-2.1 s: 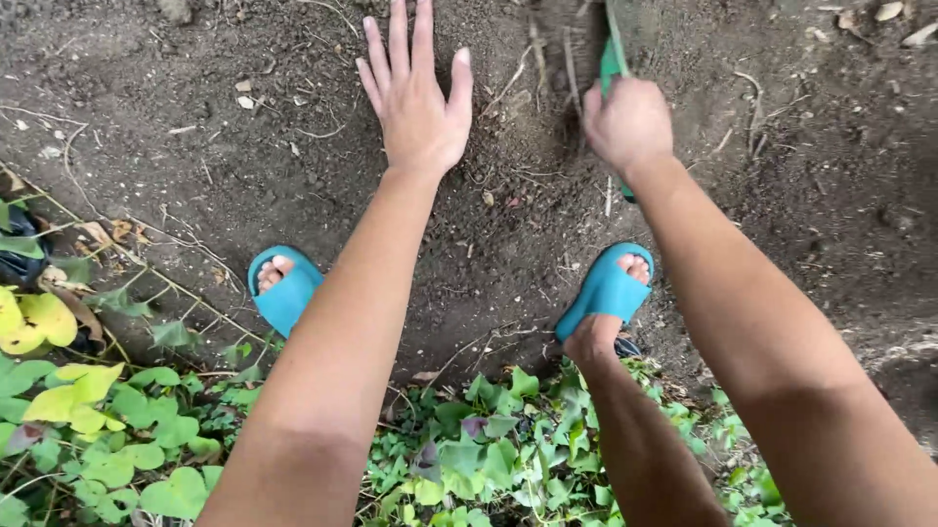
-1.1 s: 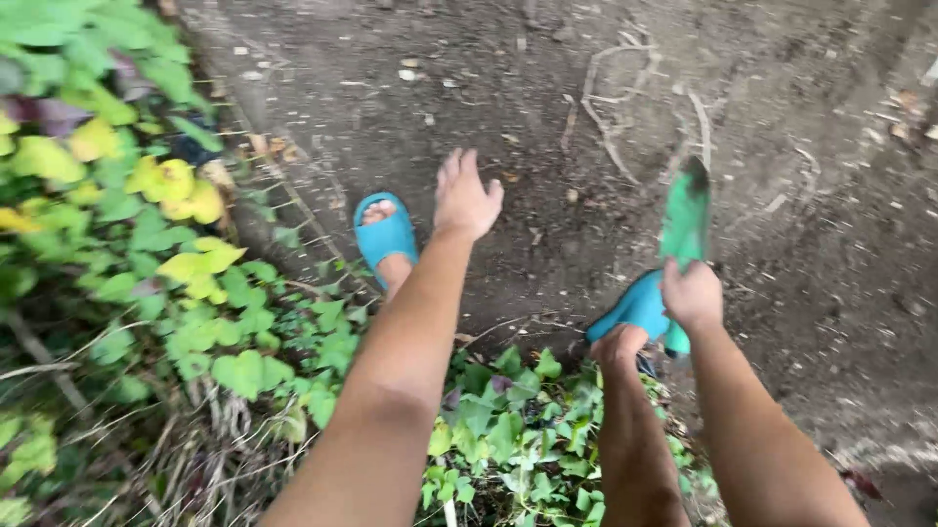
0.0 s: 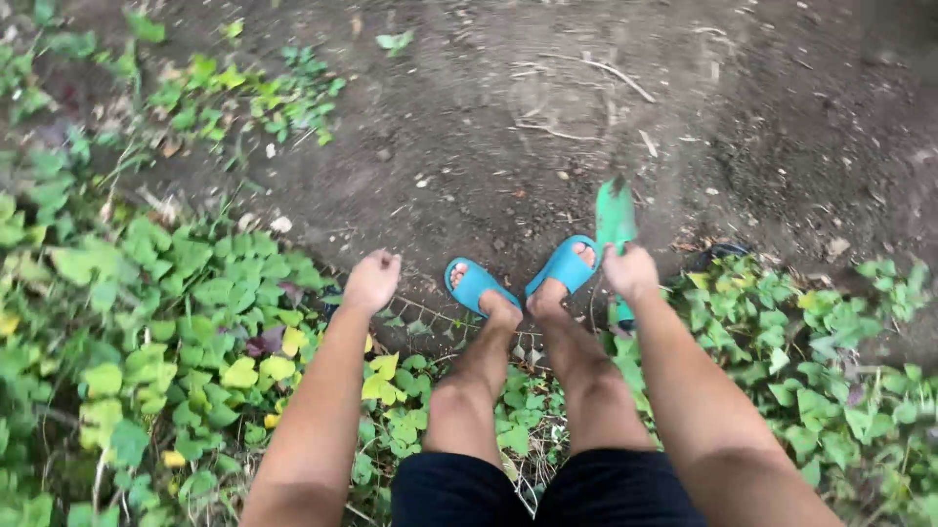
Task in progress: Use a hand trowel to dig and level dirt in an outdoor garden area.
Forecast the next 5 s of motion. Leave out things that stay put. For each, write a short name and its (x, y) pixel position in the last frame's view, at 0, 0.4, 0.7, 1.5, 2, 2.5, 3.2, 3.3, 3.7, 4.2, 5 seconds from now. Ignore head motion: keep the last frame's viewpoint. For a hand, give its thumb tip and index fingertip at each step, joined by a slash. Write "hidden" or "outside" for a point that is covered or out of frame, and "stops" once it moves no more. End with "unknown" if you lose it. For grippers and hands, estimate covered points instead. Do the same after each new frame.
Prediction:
green hand trowel: (616, 234) (654, 260) (712, 268) (535, 313) (583, 279) (568, 263) (562, 244) (558, 236) (595, 245) (627, 237) (587, 188)
left hand: (398, 258)/(393, 268) (519, 231)/(508, 230) (541, 195)/(530, 194) (479, 161)/(489, 130) (519, 113)/(543, 74) (531, 123)/(557, 92) (538, 101)/(567, 70) stops
right hand: (610, 243)/(615, 258) (646, 266)/(652, 275) (695, 274)/(690, 295) (531, 312)/(521, 321) (578, 270)/(568, 278) (558, 260)/(548, 267) (553, 235)/(543, 247) (548, 229)/(538, 241) (581, 244)/(571, 255) (616, 230)/(606, 245) (569, 188)/(570, 201)

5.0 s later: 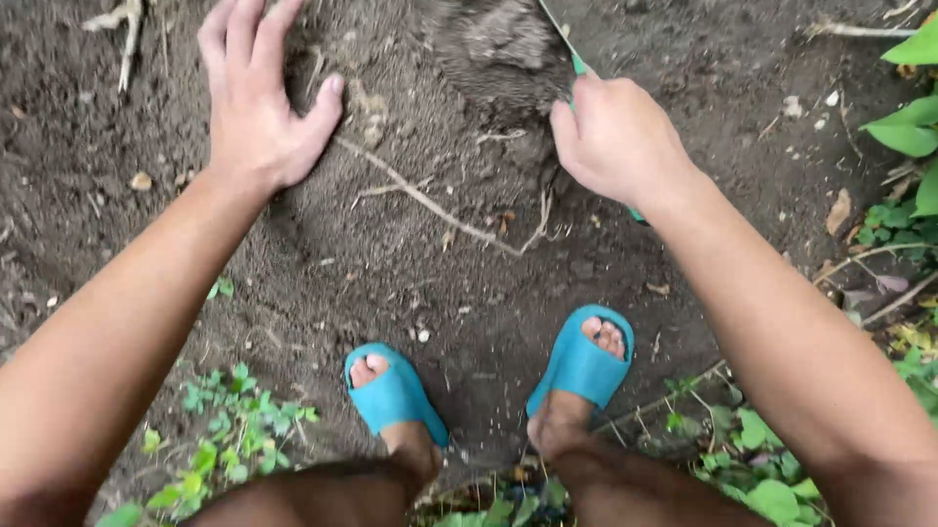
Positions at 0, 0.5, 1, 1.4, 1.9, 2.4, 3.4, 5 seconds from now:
green hand trowel: (582, 70) (722, 107) (556, 177) outside outside outside outside hidden
left hand: (334, 92)/(293, 8) (334, 115)/(286, 60) (302, 283)/(265, 221) (302, 271)/(242, 224) (308, 132)/(224, 117) (308, 128)/(223, 111) (313, 138)/(223, 125) (324, 136)/(232, 127)
right hand: (558, 113)/(587, 120) (692, 126)/(703, 152) (557, 202)/(603, 204) outside outside outside outside unknown

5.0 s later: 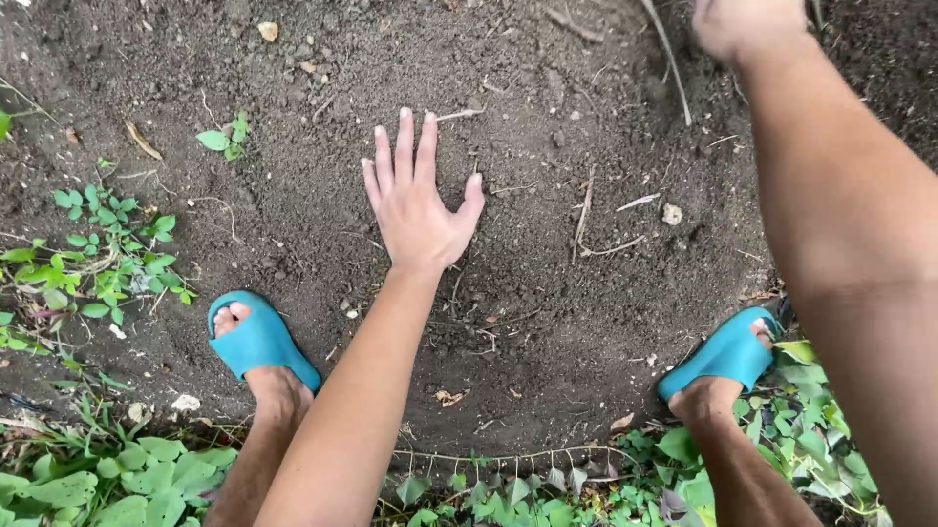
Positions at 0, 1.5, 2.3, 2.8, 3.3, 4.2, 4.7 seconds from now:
green hand trowel: hidden (610, 183) (657, 240) (589, 235) (704, 350) outside hidden
left hand: (474, 180)/(426, 114) (498, 164)/(473, 114) (499, 182)/(463, 116) (489, 217)/(454, 154) (407, 428)/(417, 416) unknown

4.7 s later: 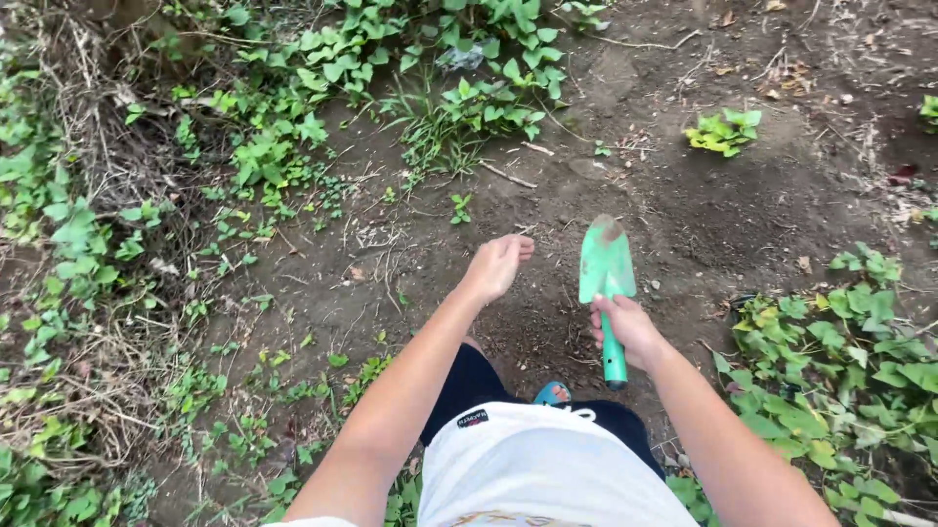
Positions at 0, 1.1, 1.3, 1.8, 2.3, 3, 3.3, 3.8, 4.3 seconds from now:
green hand trowel: (608, 285) (513, 249) (465, 301) (407, 313) (474, 208) (431, 316) (445, 406) (432, 413) (473, 341)
left hand: (515, 239)/(529, 244) (509, 171)/(526, 194) (486, 209)/(496, 235) (498, 213)/(506, 232) (562, 188)/(553, 208) (531, 262)/(540, 271) (496, 302)/(505, 298) (497, 299)/(510, 295) (512, 301)/(526, 297)
right hand: (597, 296)/(595, 309) (509, 249)/(489, 243) (454, 295)/(439, 288) (406, 310)/(397, 295) (471, 198)/(461, 187) (435, 304)/(430, 297) (438, 394)/(434, 395) (429, 403)/(422, 409) (467, 337)/(456, 337)

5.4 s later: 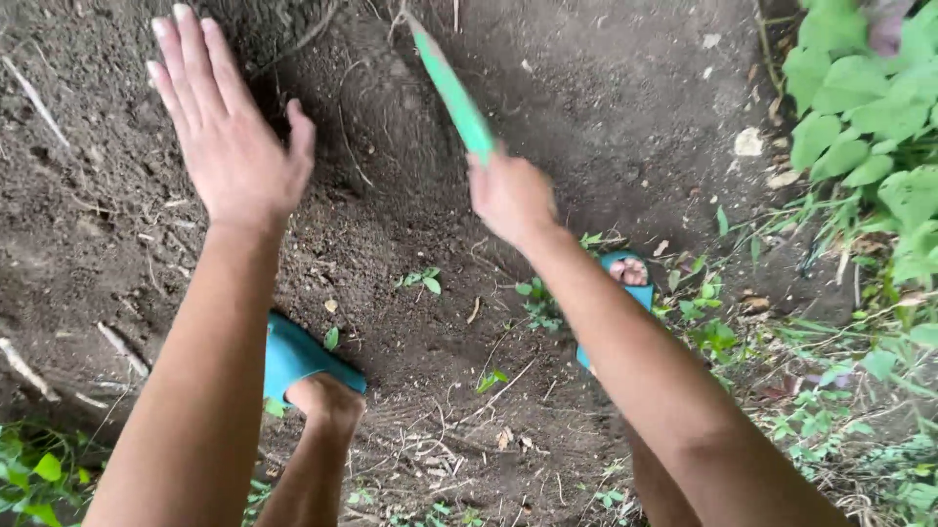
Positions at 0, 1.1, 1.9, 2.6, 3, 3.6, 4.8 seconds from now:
green hand trowel: (473, 132) (553, 126) (389, 135) (654, 38) outside (473, 63) outside
left hand: (298, 105)/(202, 21) (295, 91)/(205, 16) (295, 143)/(211, 45) (331, 133)/(241, 30) (277, 51)/outside (287, 53)/outside (288, 39)/outside
right hand: (482, 160)/(499, 168) (538, 144)/(546, 151) (396, 165)/(422, 167) (647, 68)/(665, 71) (604, 12)/(629, 10) (452, 91)/(476, 100) outside

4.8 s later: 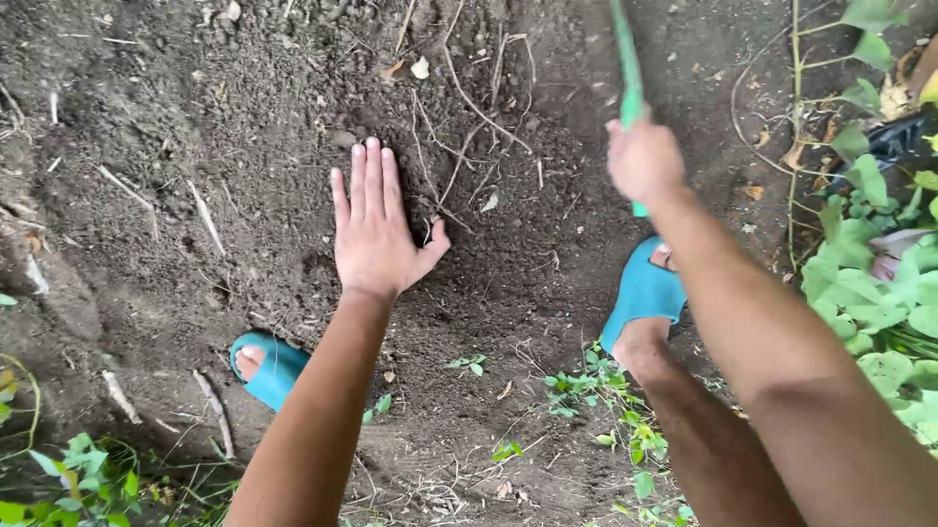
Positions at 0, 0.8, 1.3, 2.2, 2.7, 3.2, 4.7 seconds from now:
green hand trowel: (632, 100) (632, 18) (584, 57) outside outside (509, 54) (514, 189)
left hand: (437, 220)/(373, 149) (421, 214)/(373, 147) (426, 218)/(382, 148) (427, 221)/(381, 148) (427, 220)/(383, 149) (423, 222)/(377, 151) (408, 208)/(370, 164)
right hand: (610, 130)/(630, 122) (624, 59)/(635, 48) (563, 85)/(582, 108) outside outside (525, 73)/(551, 57) (513, 215)/(525, 215)

